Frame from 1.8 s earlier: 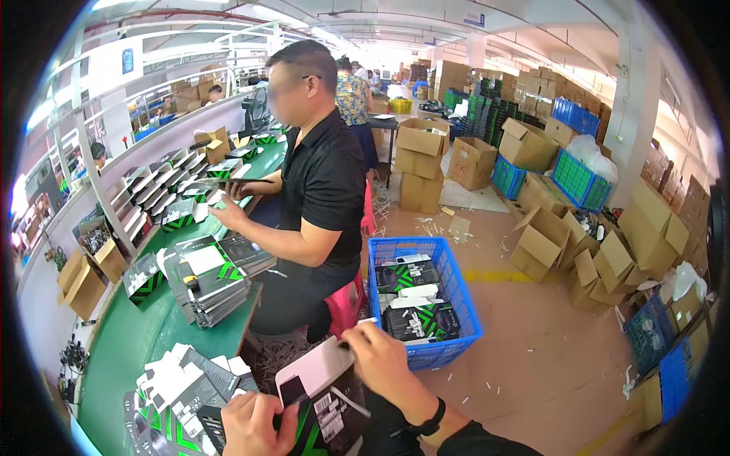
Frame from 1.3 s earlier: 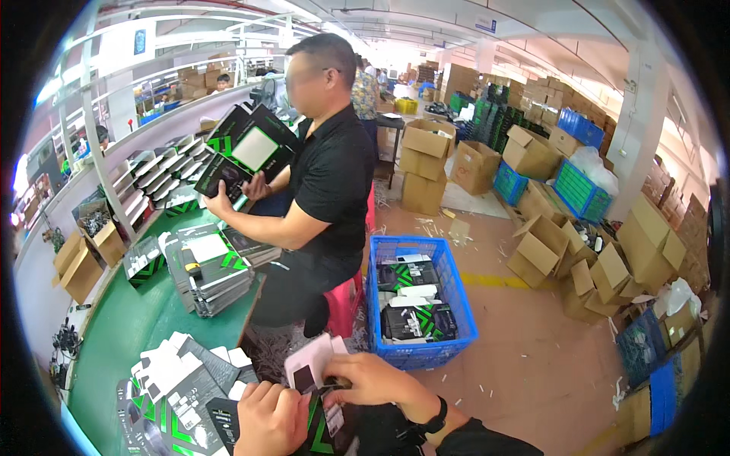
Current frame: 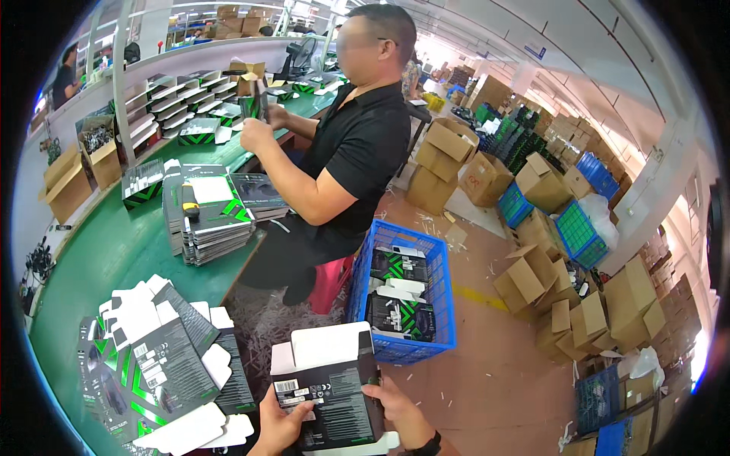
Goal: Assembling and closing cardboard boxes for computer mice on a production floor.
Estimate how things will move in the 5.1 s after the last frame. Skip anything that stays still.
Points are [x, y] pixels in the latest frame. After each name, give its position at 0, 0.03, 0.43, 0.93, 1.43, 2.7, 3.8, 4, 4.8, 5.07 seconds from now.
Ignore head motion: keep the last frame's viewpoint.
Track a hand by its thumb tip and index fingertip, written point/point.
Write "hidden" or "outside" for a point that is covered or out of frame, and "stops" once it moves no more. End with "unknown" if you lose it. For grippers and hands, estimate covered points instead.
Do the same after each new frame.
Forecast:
black and green mouse box: [327, 397] [327, 396] [329, 398] [339, 402] [338, 413] [325, 419] [320, 424] [321, 424] [322, 429] [315, 435]
small black and yellow hand tool: hidden hidden [383, 375] [373, 380] [364, 383] [364, 375] [374, 384] [374, 383] [384, 398] [380, 399]
left hand: [312, 404]/[299, 384] [312, 405]/[300, 385] [307, 401]/[304, 387] [318, 398]/[296, 369] [303, 387]/[301, 381] [310, 387]/[304, 379] [313, 404]/[314, 398] [314, 405]/[315, 401] [316, 407]/[316, 404] [310, 409]/[308, 406]
right hand: [362, 388]/[351, 376] [362, 386]/[351, 376] [362, 384]/[361, 366] [357, 387]/[357, 362] [349, 381]/[352, 375] [342, 377]/[351, 375] [352, 385]/[347, 387] [352, 384]/[347, 389] [356, 402]/[353, 397] [353, 399]/[350, 398]

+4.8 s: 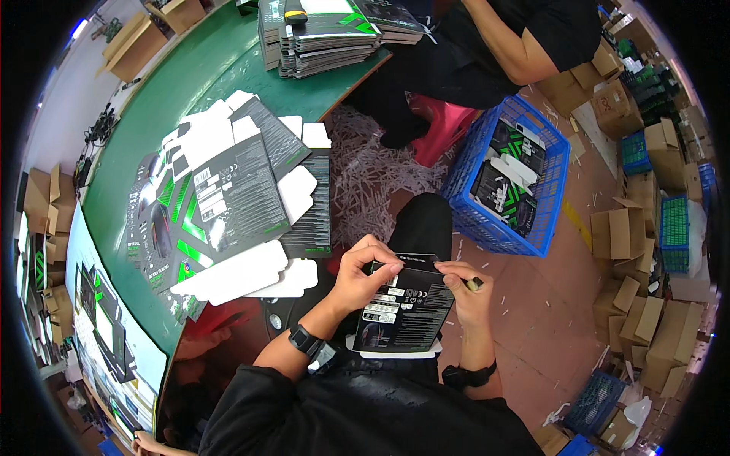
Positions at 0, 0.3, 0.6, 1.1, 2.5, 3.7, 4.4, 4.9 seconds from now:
black and green mouse box: [404, 307] [396, 306] [415, 299] [168, 79] [186, 27] stops
black and green mouse box: [228, 203] [228, 203] [228, 203] [228, 203] [313, 294] [343, 321] [349, 317] [351, 318]
small black and yellow hand tool: [473, 284] [467, 282] [498, 268] [465, 248] hidden hidden hidden hidden
left hand: [398, 269]/[398, 265] [389, 269]/[389, 265] [399, 287]/[375, 237] [129, 125]/[112, 143] [319, 277]/[350, 235] [360, 297]/[388, 262] [365, 288]/[394, 256] [369, 292]/[400, 258]
right hand: [443, 276]/[440, 269] [439, 271]/[436, 269] [482, 252]/[473, 255] [460, 237]/[450, 247] [362, 244]/[386, 236] [390, 244]/[424, 237] [402, 250]/[425, 246] [402, 274]/[412, 271]

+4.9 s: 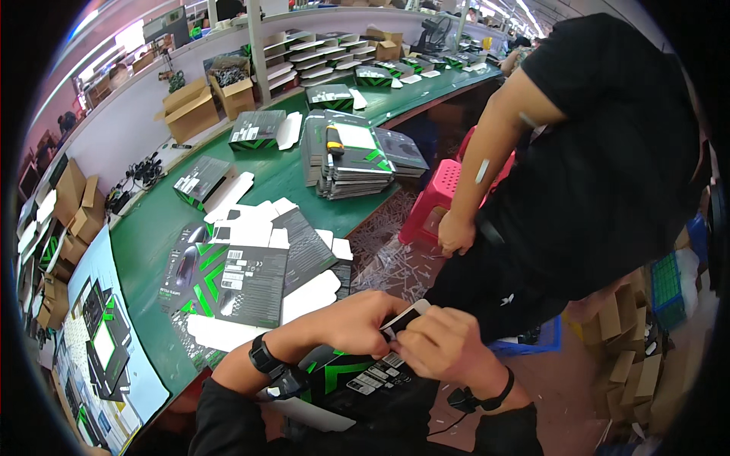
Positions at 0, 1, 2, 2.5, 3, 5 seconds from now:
black and green mouse box: [365, 374] [323, 329] [333, 342] [279, 316] [281, 310] [363, 299]
left hand: [381, 354]/[403, 333] [355, 313]/[358, 327] [307, 286]/[317, 296] [346, 309]/[345, 315] [359, 321]/[350, 325] [363, 258]/[346, 253]
right hand: [404, 342]/[412, 337] [414, 245]/[425, 243] [387, 313]/[409, 302] [399, 260]/[407, 256] [383, 258]/[393, 254] [474, 234]/[483, 224]

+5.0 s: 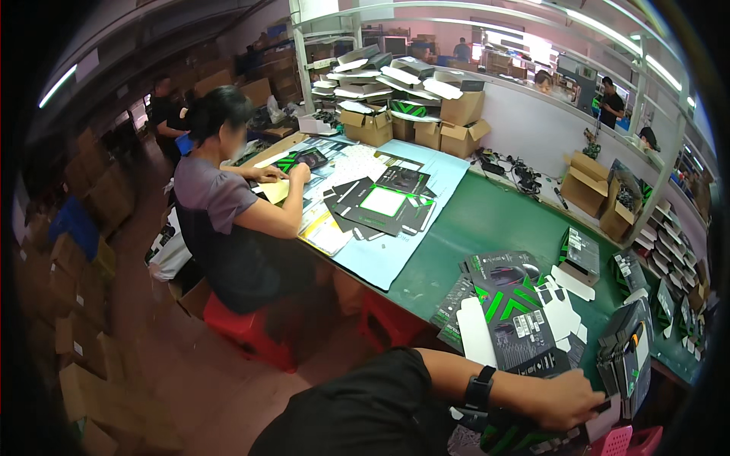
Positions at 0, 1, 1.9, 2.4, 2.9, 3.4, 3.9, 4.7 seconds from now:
black and green mouse box: [547, 433] outside outside outside outside outside outside outside
left hand: [587, 417]/[584, 404] outside outside outside outside outside outside outside

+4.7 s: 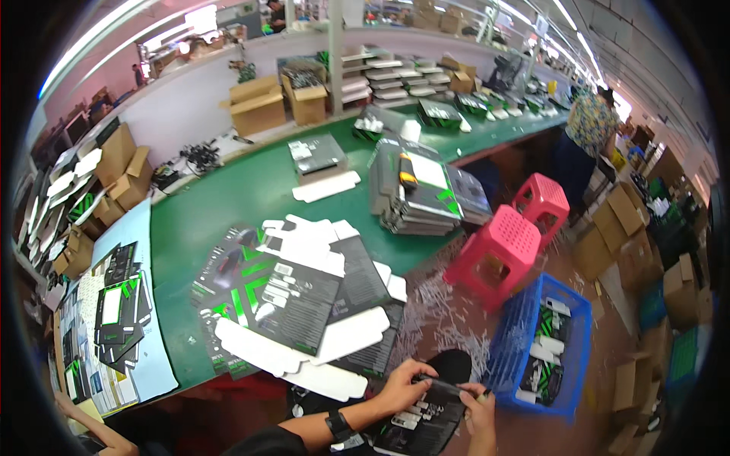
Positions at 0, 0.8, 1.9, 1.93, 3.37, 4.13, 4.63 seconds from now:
black and green mouse box: [420, 420] [418, 429] [419, 431] [417, 430] [273, 153] stops
small black and yellow hand tool: [484, 396] [483, 402] [485, 417] [484, 416] hidden hidden hidden
left hand: [429, 382]/[432, 374] [426, 387]/[427, 384] [428, 390]/[429, 390] [428, 391]/[429, 391] [272, 272]/[255, 242] [286, 265]/[268, 237] [282, 263]/[264, 228]
right hand: [461, 393]/[462, 387] [463, 397]/[461, 392] [465, 407]/[461, 402] [465, 407]/[462, 402] [471, 390]/[470, 399] [457, 378]/[452, 385] [457, 375]/[450, 387]

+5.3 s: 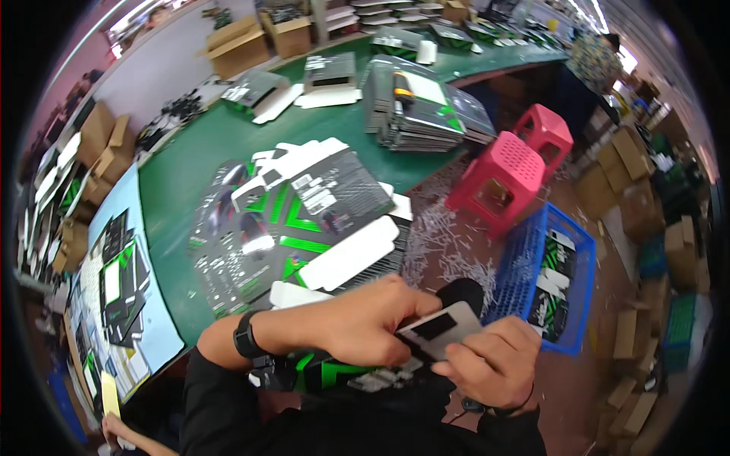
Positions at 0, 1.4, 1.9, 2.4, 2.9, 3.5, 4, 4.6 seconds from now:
black and green mouse box: [371, 359] [393, 378] [387, 389] [389, 384] [388, 383] [364, 258] [380, 278] [392, 279]
left hand: [401, 354]/[410, 336] [417, 365]/[452, 343] [412, 375]/[445, 350] [411, 365]/[440, 337] [407, 370]/[440, 341] [375, 288]/[393, 295] [432, 313]/[433, 325] [439, 324]/[436, 328]
right hand: [436, 358]/[455, 347] [445, 349]/[458, 336] [439, 359]/[456, 356] [441, 337]/[459, 331] [441, 360]/[459, 359] [502, 297]/[512, 295] [497, 215]/[508, 222] [482, 218]/[503, 218]

